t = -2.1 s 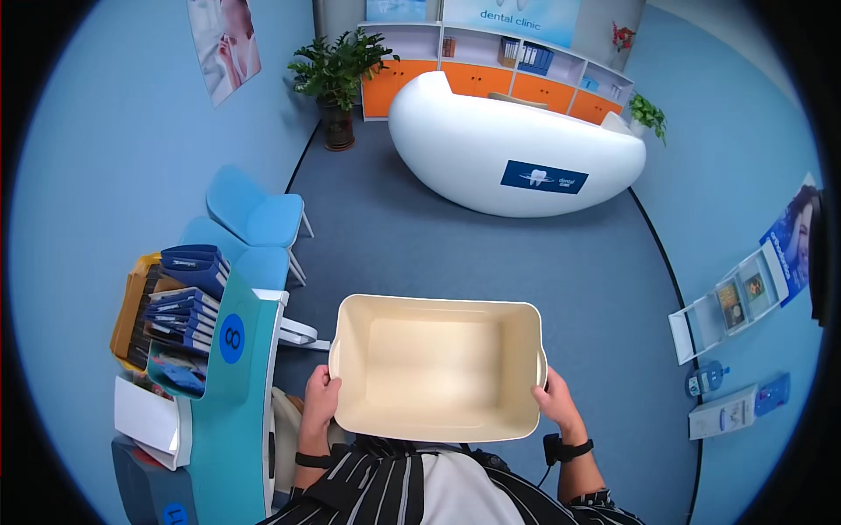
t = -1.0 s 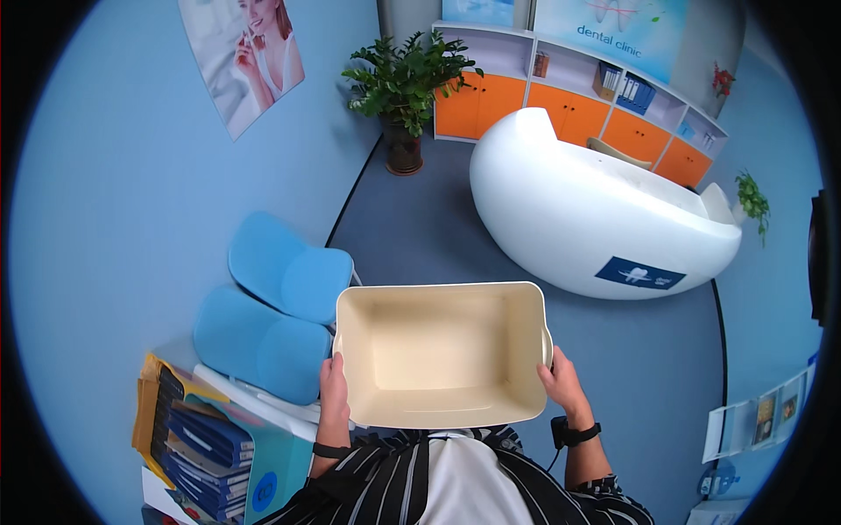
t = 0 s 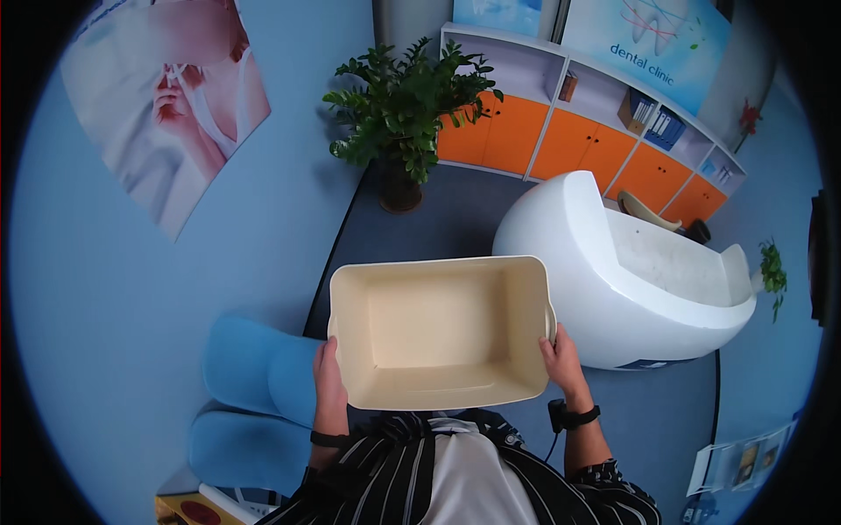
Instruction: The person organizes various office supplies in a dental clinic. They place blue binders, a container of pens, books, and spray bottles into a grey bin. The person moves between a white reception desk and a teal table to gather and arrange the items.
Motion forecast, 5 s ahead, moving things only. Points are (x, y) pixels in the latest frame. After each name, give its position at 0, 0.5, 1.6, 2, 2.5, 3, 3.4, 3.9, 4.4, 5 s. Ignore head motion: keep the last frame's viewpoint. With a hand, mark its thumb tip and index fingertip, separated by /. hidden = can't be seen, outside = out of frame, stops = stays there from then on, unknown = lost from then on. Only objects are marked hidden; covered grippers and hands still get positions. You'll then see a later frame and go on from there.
beige plastic bin: (442, 332) (445, 241) (498, 140) (524, 132) (547, 125) (597, 156) (654, 197) (676, 225) (694, 246) (707, 266)
left hand: (331, 337)/(341, 337) (353, 231)/(359, 231) (444, 105)/(447, 108) (480, 89)/(485, 92) (510, 89)/(512, 94) (556, 106)/(553, 111) (584, 122)/(583, 129) (602, 123)/(602, 131) (618, 131)/(616, 137) (639, 141)/(636, 146)
right hand: (543, 338)/(548, 334) (533, 256)/(538, 257) (552, 164)/(555, 168) (565, 158)/(567, 163) (585, 148)/(587, 152) (609, 174)/(611, 176) (636, 196)/(639, 205) (653, 219)/(651, 226) (676, 241)/(676, 247) (694, 264)/(691, 269)

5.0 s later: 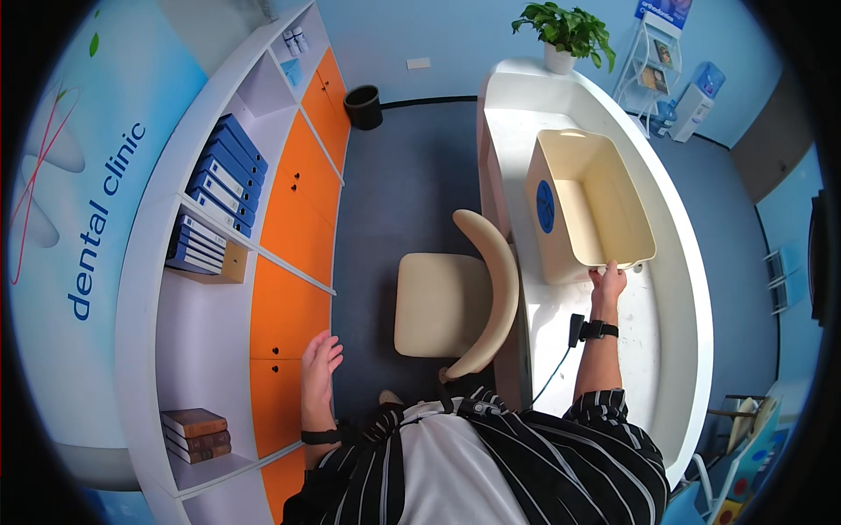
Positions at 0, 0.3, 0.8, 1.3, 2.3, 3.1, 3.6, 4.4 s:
three plain blue binders: (236, 154) (236, 154) (236, 154) (236, 154) (236, 154) (241, 151) (248, 152) (307, 101)
left hand: (325, 339)/(328, 333) (327, 328)/(330, 324) (276, 311)/(282, 307) (233, 305)/(241, 302) (253, 176)/(241, 183) (236, 173)/(232, 184) (232, 179)/(241, 183) (292, 142)/(306, 149)
right hand: (610, 259)/(609, 263) (597, 268)/(592, 275) (451, 245)/(448, 256) (362, 236)/(366, 244) (375, 151)/(376, 154) (253, 119)/(256, 127) (254, 132)/(256, 143) (343, 97)/(341, 110)

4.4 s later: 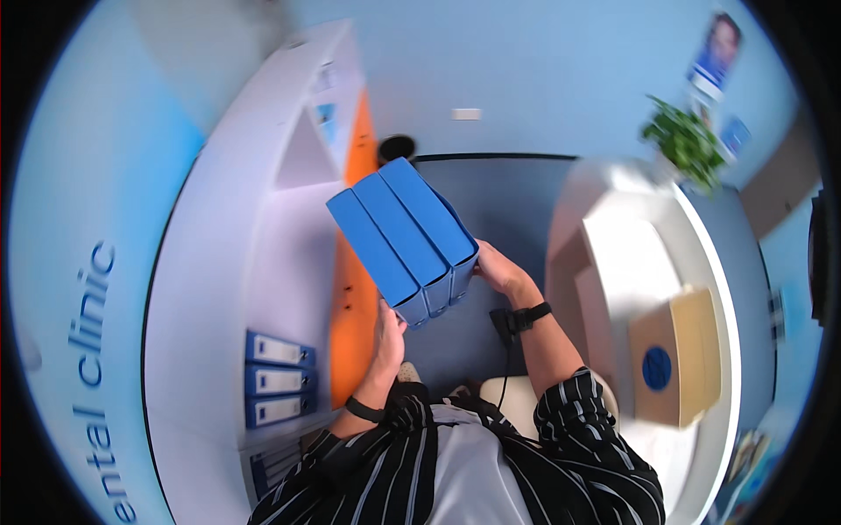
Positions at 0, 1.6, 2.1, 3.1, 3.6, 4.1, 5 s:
three plain blue binders: (405, 239) (727, 334) (714, 350) (633, 360) stops
left hand: (378, 299)/(388, 292) (691, 326)/(689, 325) (676, 342)/(678, 334) (663, 324)/(659, 310) (585, 272)/(579, 261) (464, 277)/(451, 264) (381, 401)/(354, 408)
right hand: (462, 235)/(445, 242) (695, 378)/(689, 369) (684, 384)/(682, 383) (666, 398)/(660, 399) (628, 326)/(624, 337) (523, 272)/(526, 276) (321, 323)/(324, 325)

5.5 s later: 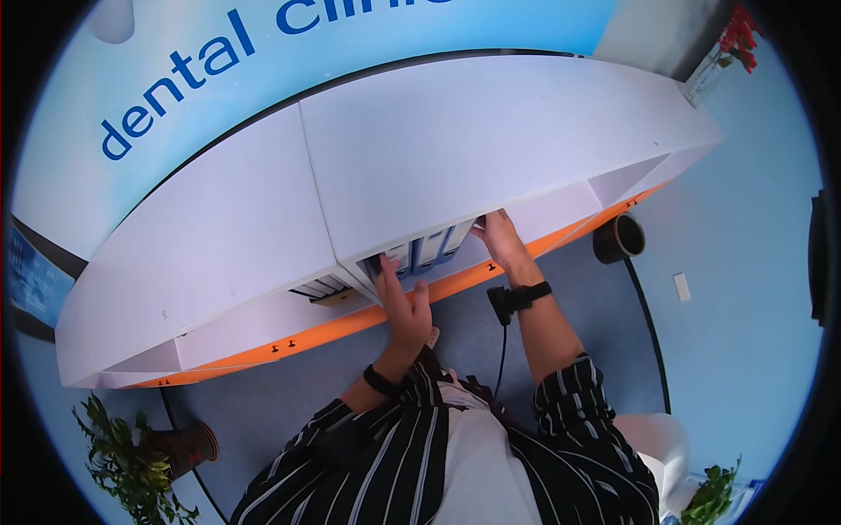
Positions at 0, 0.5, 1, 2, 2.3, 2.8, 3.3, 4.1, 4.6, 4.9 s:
beige plastic bin: outside outside outside outside outside outside outside outside (443, 484) (457, 478)
three blue binders with white labels: (423, 252) (435, 252) (502, 226) (698, 409) (657, 507) outside outside (542, 524) (510, 520) (527, 511)
left hand: (419, 284)/(387, 256) (379, 244)/(380, 232) (437, 229)/(446, 230) (686, 348)/(683, 370) (685, 447)/(668, 476) (602, 501)/(587, 514) (566, 502)/(550, 504) (566, 496)/(568, 501) (551, 484)/(549, 488) (564, 478)/(561, 483)
right hand: (482, 196)/(467, 200) (479, 191)/(471, 193) (541, 219)/(525, 222) (660, 451)/(661, 447) outside outside outside outside outside outside

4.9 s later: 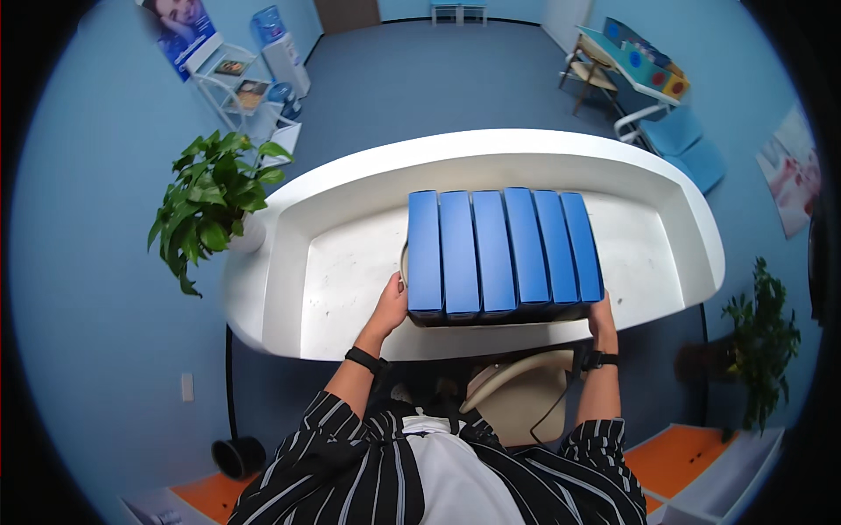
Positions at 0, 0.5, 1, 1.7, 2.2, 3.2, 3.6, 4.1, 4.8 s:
beige plastic bin: (499, 319) (460, 352) (395, 420) (262, 500) (228, 464) (164, 341) (151, 297) (170, 230) (202, 158)
three plain blue binders: (552, 252) (499, 271) (413, 340) (218, 451) (181, 415) (155, 286) (156, 246) (184, 185) (229, 124)
three blue binders with white labels: (460, 256) (400, 295) (341, 361) (231, 469) (204, 461) (160, 322) (158, 273) (177, 210) (223, 142)
left hand: (412, 282)/(412, 270) (364, 324)/(360, 314) (312, 393)/(306, 379) (236, 499)/(234, 490) (214, 492)/(214, 487) (153, 351)/(154, 346) (146, 297)/(148, 292) (160, 229)/(163, 226) (203, 153)/(207, 150)
right hand: (589, 278)/(578, 278) (541, 296)/(537, 282) (473, 346)/(470, 326) (280, 430)/(273, 409) (224, 391)/(224, 383) (198, 285)/(203, 280) (196, 254)/(202, 248) (218, 201)/(226, 195) (252, 150)/(261, 145)

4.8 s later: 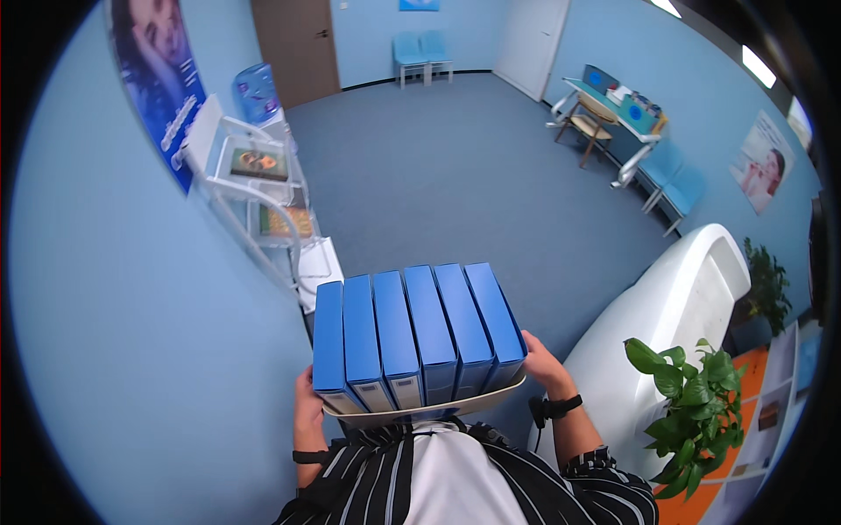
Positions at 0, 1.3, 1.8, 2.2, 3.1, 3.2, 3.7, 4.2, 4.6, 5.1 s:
beige plastic bin: (424, 411) (523, 217) (535, 152) (543, 135) (556, 106) (555, 102) (549, 88) (550, 77) (552, 74) (557, 67)
three plain blue binders: (464, 325) (567, 199) (573, 145) (574, 128) (577, 101) (577, 98) (568, 85) (568, 76) (568, 73) (576, 68)
three blue binders with white labels: (367, 339) (512, 171) (528, 125) (533, 110) (546, 88) (547, 85) (541, 74) (541, 64) (547, 63) (558, 60)
left hand: (323, 373)/(326, 362) (485, 164)/(486, 167) (507, 115)/(508, 119) (516, 103)/(516, 107) (533, 83)/(532, 87) (532, 80)/(533, 84) (528, 70)/(528, 73) (529, 61)/(529, 63) (535, 60)/(535, 62) (547, 55)/(547, 58)
right hand: (506, 354)/(503, 339) (580, 229)/(580, 229) (583, 170)/(585, 171) (584, 148)/(585, 149) (588, 113)/(588, 116) (587, 109)/(587, 112) (578, 95)/(578, 98) (574, 85)/(574, 86) (576, 81)/(576, 83) (580, 75)/(582, 77)

